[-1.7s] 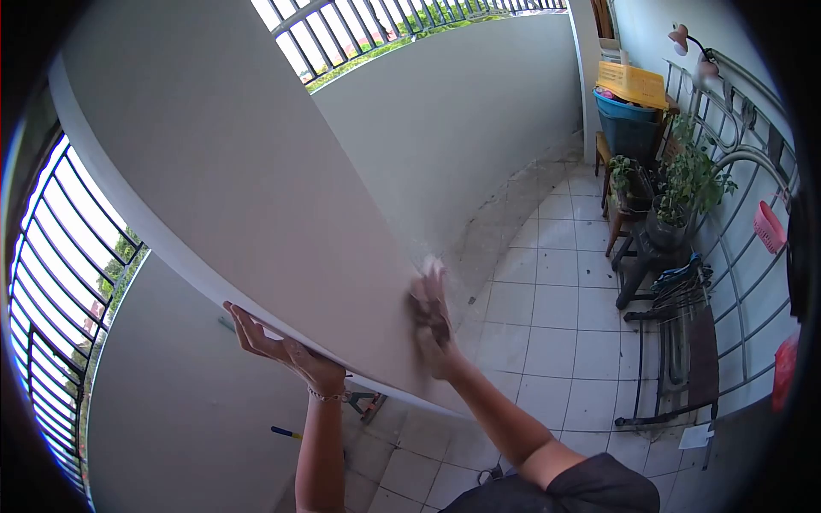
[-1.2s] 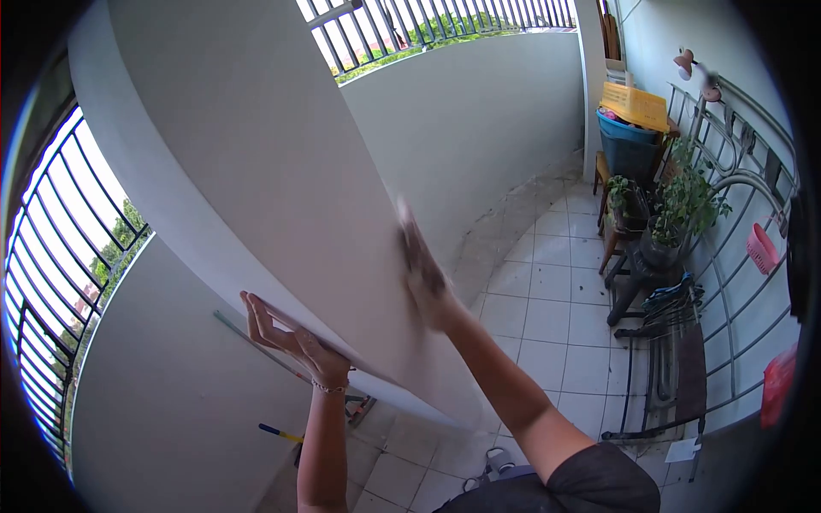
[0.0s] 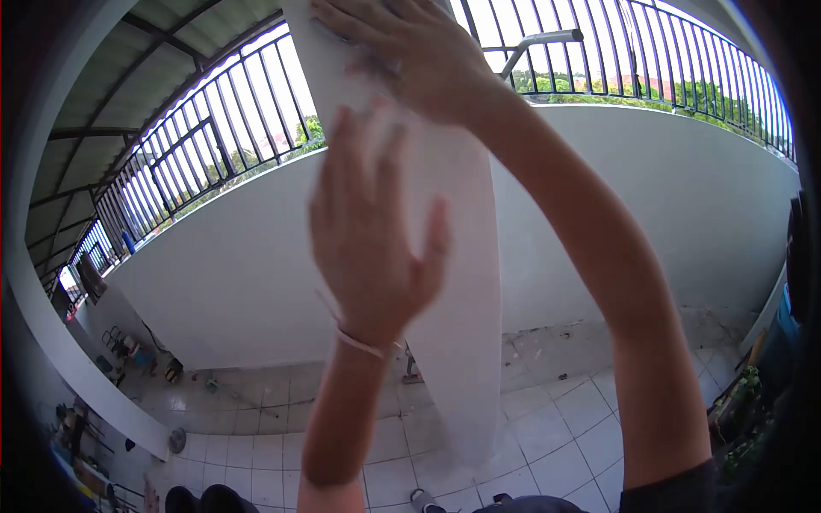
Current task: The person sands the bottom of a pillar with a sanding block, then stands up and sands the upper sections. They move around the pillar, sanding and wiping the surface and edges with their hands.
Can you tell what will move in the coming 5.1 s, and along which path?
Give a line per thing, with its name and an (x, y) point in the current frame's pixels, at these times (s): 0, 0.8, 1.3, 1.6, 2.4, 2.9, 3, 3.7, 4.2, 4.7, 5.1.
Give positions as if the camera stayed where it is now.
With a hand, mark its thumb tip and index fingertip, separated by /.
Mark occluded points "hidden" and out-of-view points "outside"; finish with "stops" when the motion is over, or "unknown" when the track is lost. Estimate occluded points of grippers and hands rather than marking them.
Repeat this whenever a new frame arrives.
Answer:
grey and maroon sandpaper sheet: (375, 54) (455, 261) (475, 324) (485, 391) (558, 363) (441, 293) (439, 274) (450, 306) (390, 166) (411, 257) (427, 369)
left hand: (432, 205)/(406, 133) (369, 284)/(381, 268) (362, 289)/(378, 269) (416, 251)/(362, 200) (497, 360)/(514, 342) (483, 365)/(489, 337) (456, 350)/(459, 318) (409, 244)/(399, 196) (337, 245)/(313, 213) (308, 312)/(295, 291) (312, 341)/(311, 324)
right hand: (355, 96)/(317, 39) outside (464, 338)/(428, 328) (476, 419)/(460, 399) (545, 388)/(549, 351) (414, 325)/(402, 288) (402, 301)/(391, 263) (410, 324)/(400, 294) (326, 204)/(310, 142) (358, 273)/(339, 230) (395, 364)/(369, 351)

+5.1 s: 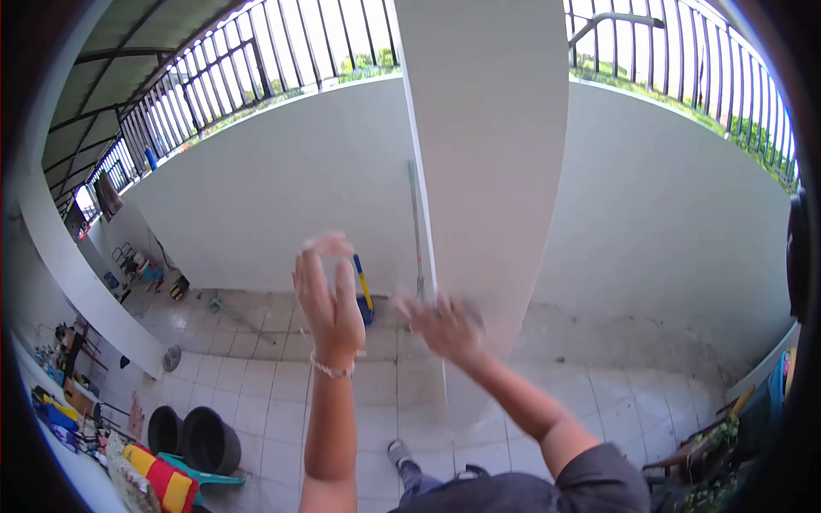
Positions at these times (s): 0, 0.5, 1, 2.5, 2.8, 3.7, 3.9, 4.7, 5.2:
grey and maroon sandpaper sheet: (452, 317) (458, 134) (517, 261) (518, 282) (534, 253) (531, 282) (526, 298) (534, 260) (621, 237)
left hand: (340, 262)/(342, 243) (353, 276)/(355, 247) (387, 352)/(383, 327) (425, 335)/(436, 324) (454, 320)/(426, 290) (467, 339)/(437, 310) (471, 338)/(443, 311) (457, 338)/(439, 307) (509, 260)/(484, 207)
right hand: (418, 305)/(395, 286) (384, 168)/(348, 119) (487, 269)/(455, 267) (495, 287)/(508, 255) (510, 269)/(520, 227) (507, 288)/(511, 263) (504, 304)/(514, 277) (513, 268)/(526, 232) (620, 239)/(617, 211)

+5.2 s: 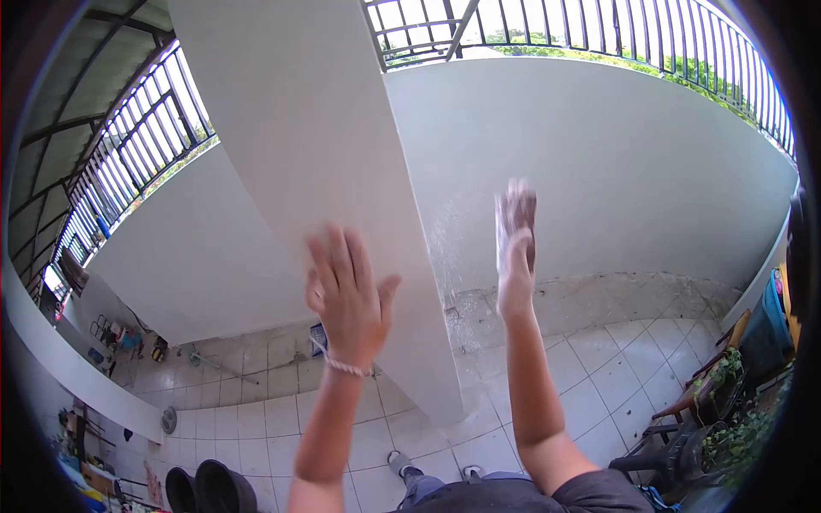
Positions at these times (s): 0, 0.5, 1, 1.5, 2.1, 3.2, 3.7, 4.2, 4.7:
grey and maroon sandpaper sheet: (520, 221) (526, 359) (564, 368) (465, 340) (425, 370) (437, 344) (443, 370) (442, 381) (449, 394)
left hand: (387, 279)/(337, 236) (439, 297)/(426, 261) (394, 357)/(426, 352) (386, 424)/(391, 402) (392, 506)/(388, 499) (377, 334)/(399, 318) (376, 334)/(396, 310) (400, 328)/(444, 321) (423, 315)/(463, 304)
right hand: (515, 225)/(513, 191) (531, 353)/(526, 345) (560, 368)/(566, 357) (455, 371)/(443, 344) (434, 365)/(408, 369) (403, 336)/(429, 320) (432, 358)/(455, 356) (440, 369)/(460, 368) (446, 380)/(461, 379)

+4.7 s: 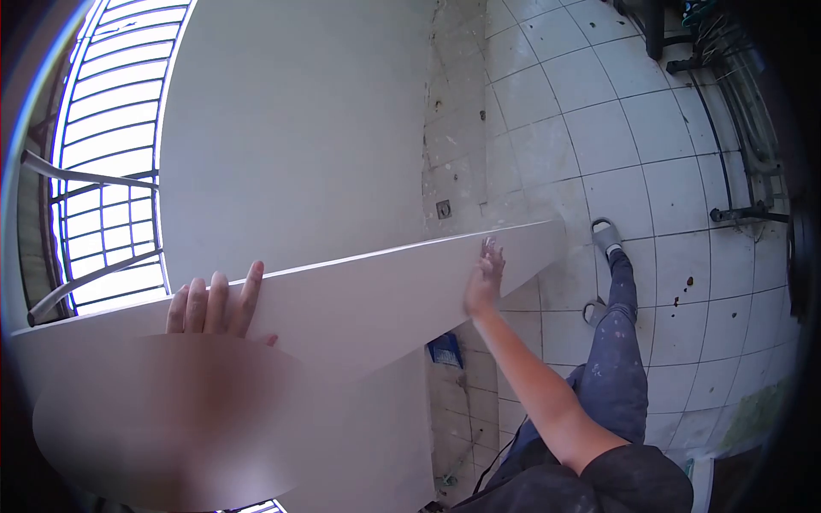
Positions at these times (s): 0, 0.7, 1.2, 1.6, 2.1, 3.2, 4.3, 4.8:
grey and maroon sandpaper sheet: (490, 260) (448, 258) (498, 254) (430, 273) (346, 305) (496, 282) (433, 285) (398, 321)
left hand: (262, 332)/(245, 269) (253, 320)/(233, 267) (284, 325)/(236, 274) (303, 357)/(228, 285) (296, 351)/(228, 288) (287, 328)/(253, 269) (307, 372)/(251, 309) outside/(200, 491)
right hand: (466, 262)/(473, 237) (433, 268)/(438, 235) (476, 263)/(487, 238) (427, 291)/(411, 263) (349, 342)/(311, 315) (480, 310)/(485, 274) (423, 308)/(423, 265) (395, 327)/(413, 312)

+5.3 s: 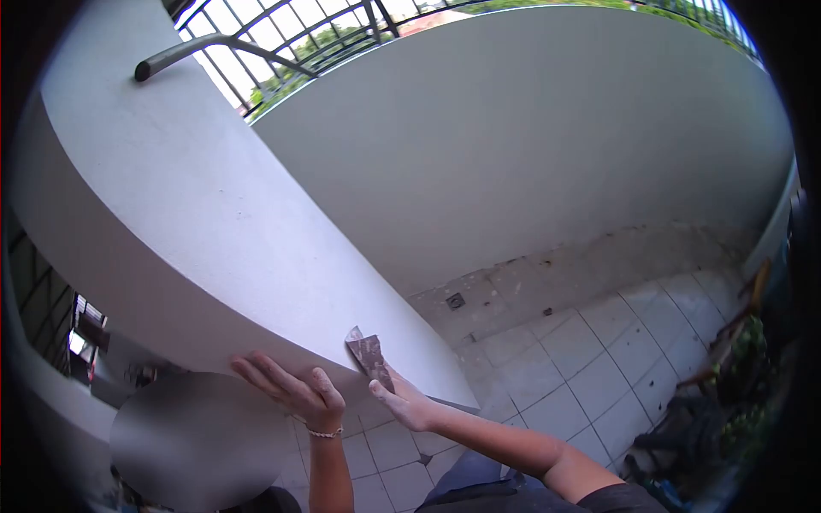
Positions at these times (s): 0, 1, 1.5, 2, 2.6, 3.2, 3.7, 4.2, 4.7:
grey and maroon sandpaper sheet: (368, 357) (371, 250) (323, 226) (258, 165) (227, 223) (235, 211) (165, 132) (276, 250) (226, 201)
left hand: (300, 374)/(244, 359) (300, 353)/(242, 370) (276, 263)/(248, 240) (208, 228)/(164, 197) (259, 317)/(228, 341) (279, 336)/(255, 366) (283, 340)/(259, 373) (290, 345)/(267, 372) (291, 343)/(266, 370)
right hand: (357, 386)/(360, 353) (370, 240)/(359, 244) (330, 226)/(314, 225) (259, 170)/(245, 153) (238, 275)/(197, 272) (233, 261)/(194, 253) (120, 164)/(98, 125) (278, 300)/(248, 307) (179, 232)/(156, 175)

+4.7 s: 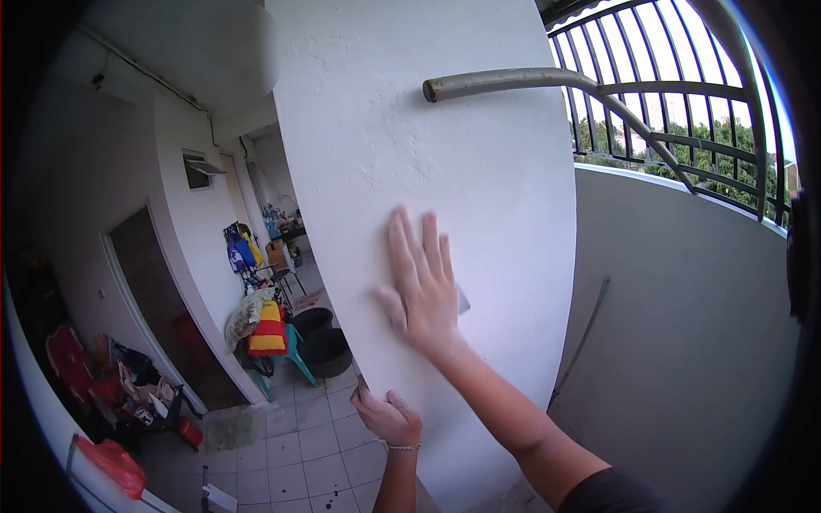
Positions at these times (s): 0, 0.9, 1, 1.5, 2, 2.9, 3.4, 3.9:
grey and maroon sandpaper sheet: (439, 300) (519, 395) (523, 401) (541, 421) (522, 423) (484, 444) (501, 379) (493, 370)
left hand: (392, 390)/(361, 377) (407, 362)/(383, 347) (422, 318)/(393, 280) (464, 365)/(466, 332) (494, 446)/(497, 430) (489, 466)/(472, 408) (391, 391)/(363, 375) (397, 391)/(363, 378)
right hand: (382, 281)/(407, 218) (566, 508)/(571, 507) (564, 505)/(566, 507) (561, 405)/(540, 409) (551, 408)/(524, 409) (469, 474)/(470, 454) (478, 390)/(488, 375) (474, 375)/(482, 359)

